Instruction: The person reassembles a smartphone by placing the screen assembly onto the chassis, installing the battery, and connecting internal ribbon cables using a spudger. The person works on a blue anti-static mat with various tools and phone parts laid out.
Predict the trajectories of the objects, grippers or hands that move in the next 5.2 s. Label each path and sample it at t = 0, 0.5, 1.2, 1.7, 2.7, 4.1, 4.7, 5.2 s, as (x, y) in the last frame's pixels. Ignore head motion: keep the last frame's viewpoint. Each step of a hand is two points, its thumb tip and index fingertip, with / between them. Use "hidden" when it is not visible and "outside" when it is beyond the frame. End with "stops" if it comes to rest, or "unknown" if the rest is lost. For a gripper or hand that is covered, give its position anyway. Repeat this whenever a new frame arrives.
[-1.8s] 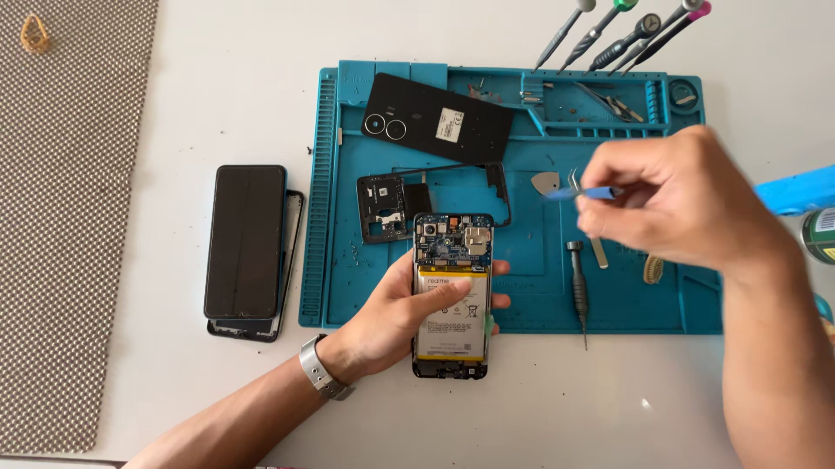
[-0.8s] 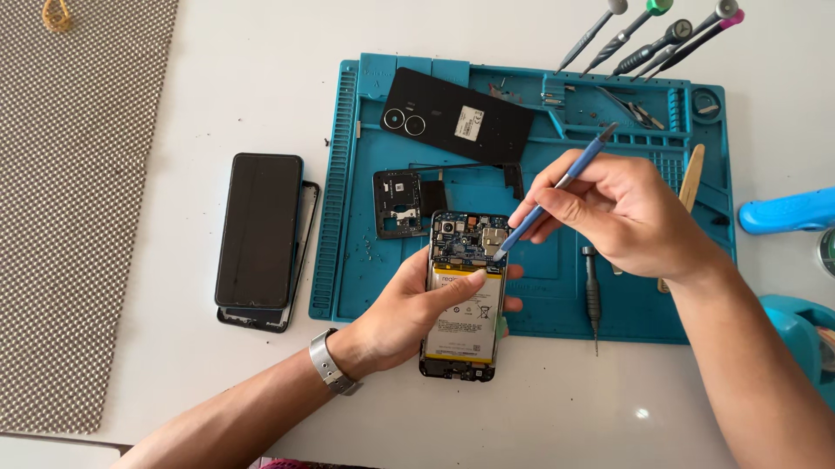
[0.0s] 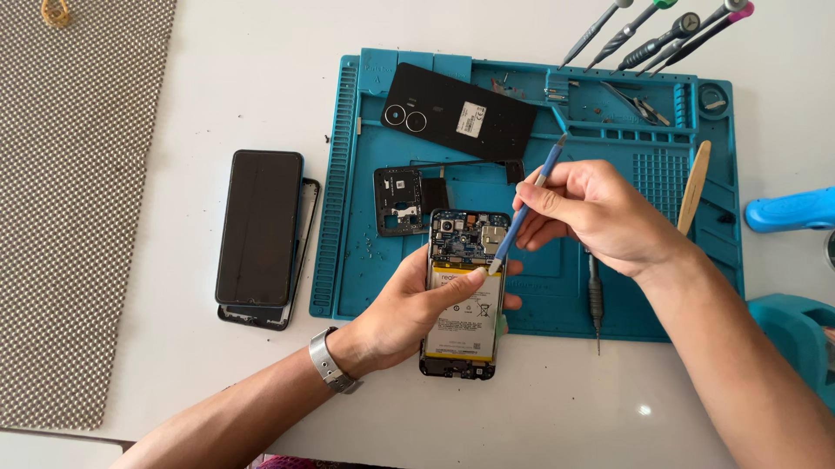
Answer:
open smartphone chassis with battery: (465, 294) (462, 296) (464, 297) (463, 297) (463, 293) (470, 295) (441, 290) (442, 298)
blue spudger: (530, 203) (543, 185) (528, 202) (525, 197) (528, 220) (507, 205) (546, 172) (599, 269)
blue phone motherboard: (470, 236) (470, 238) (472, 239) (472, 239) (468, 234) hidden (518, 216) (564, 262)
left hand: (477, 274)/(492, 247) (478, 277)/(495, 250) (481, 278)/(496, 249) (480, 277)/(494, 252) (477, 279)/(486, 252) (497, 319)/(462, 224) (448, 275)/(467, 209) (436, 304)/(487, 239)
right hand: (528, 189)/(518, 205) (531, 188)/(522, 203) (519, 201)/(507, 209) (517, 192)/(507, 205) (510, 258)/(503, 220) (504, 217)/(454, 234) (554, 185)/(502, 214) (549, 308)/(496, 221)

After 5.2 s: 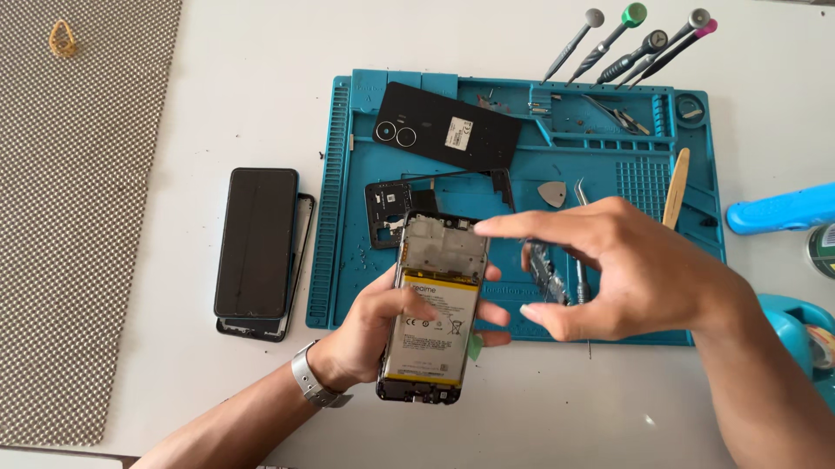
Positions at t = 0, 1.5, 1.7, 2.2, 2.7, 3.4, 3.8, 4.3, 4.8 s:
blue spudger: (581, 276) (532, 210) (530, 213) (530, 207) (523, 244) (515, 240) (507, 242) (514, 241) (535, 223)
blue phone motherboard: (547, 271) (519, 247) (513, 247) (517, 243) (469, 246) (454, 250) (455, 252) (457, 254) (434, 239)
left hand: (426, 315)/(476, 249) (437, 318)/(485, 260) (439, 318)/(483, 253) (448, 317)/(484, 255) (451, 303)/(480, 252) (404, 232)/(485, 248) (406, 234)/(489, 254) (446, 260)/(482, 259) (447, 259)/(468, 249)
right hand: (534, 316)/(481, 233) (539, 245)/(512, 250) (517, 240)/(512, 249) (514, 226)/(510, 244) (481, 259)/(499, 252) (487, 255)/(485, 242) (484, 255)/(490, 236) (479, 257)/(493, 246) (495, 248)/(485, 247)

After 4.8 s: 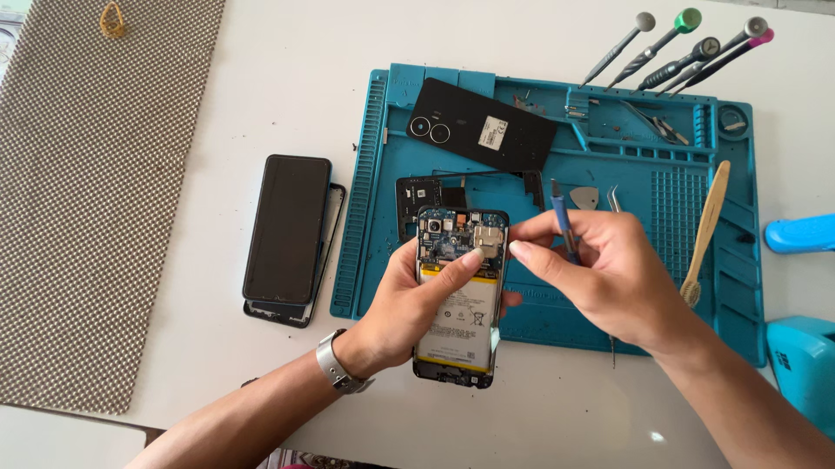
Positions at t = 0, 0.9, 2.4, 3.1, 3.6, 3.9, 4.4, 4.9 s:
blue spudger: (566, 229) (564, 245) (564, 248) (545, 253) (557, 255) (559, 249) (566, 228) (545, 238)
blue phone motherboard: (463, 237) (453, 237) (472, 259) (477, 267) (479, 268) (473, 263) (467, 253) (474, 257)
left hand: (475, 258)/(496, 249) (468, 257)/(484, 245) (501, 313)/(493, 276) (500, 320)/(486, 286) (501, 321)/(489, 281) (500, 315)/(486, 286) (495, 304)/(490, 272) (499, 311)/(491, 272)
right hand: (523, 251)/(511, 249) (514, 265)/(513, 262) (532, 260)/(516, 248) (525, 274)/(538, 265) (518, 274)/(543, 278) (514, 263)/(527, 261) (526, 253)/(519, 239) (514, 272)/(512, 263)

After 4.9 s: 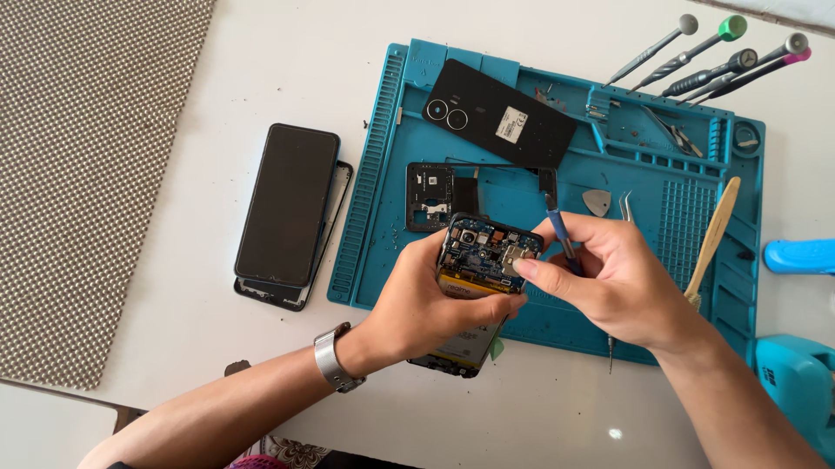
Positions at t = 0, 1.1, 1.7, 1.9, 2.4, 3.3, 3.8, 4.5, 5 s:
open smartphone chassis with battery: (472, 294) (540, 274) (525, 301) stops
blue spudger: (564, 238) (597, 232) (538, 250) (538, 259) (532, 254) (524, 246) (522, 254) (529, 264) (525, 258)
blue phone motherboard: (491, 253) (504, 238) (479, 285) (479, 286) (482, 285) (479, 292) stops
left hand: (515, 312)/(507, 269) (450, 218)/(472, 200) (452, 311)/(458, 262) (458, 324)/(463, 253) (463, 323)/(469, 233) (471, 274)/(466, 255) (473, 265)/(465, 255) (468, 257)/(467, 252) (472, 264)/(465, 259)
right hand: (528, 270)/(525, 261) (558, 246)/(552, 242) (523, 271)/(512, 254) (524, 272)/(511, 256) (518, 266)/(513, 252) (510, 275)/(512, 264) (497, 271)/(496, 256) stops

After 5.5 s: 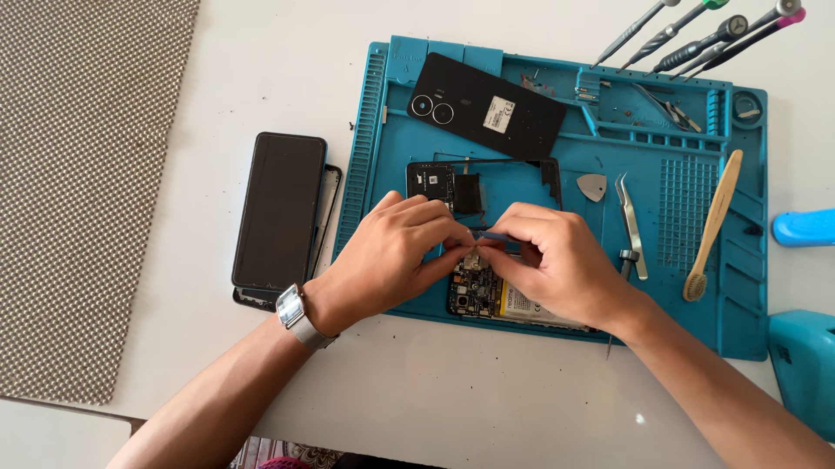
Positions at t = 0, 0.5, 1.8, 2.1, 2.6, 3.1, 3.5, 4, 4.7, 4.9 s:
blue spudger: (513, 240) (510, 250) (496, 239) stops
left hand: (468, 256)/(461, 246) (448, 253)/(444, 244) (458, 259)/(451, 253) (461, 256)/(454, 250) (459, 249)/(452, 252) (462, 253)/(454, 253) (461, 253)/(455, 251) (462, 253)/(459, 250) (451, 258)/(451, 248) (457, 259)/(453, 251)

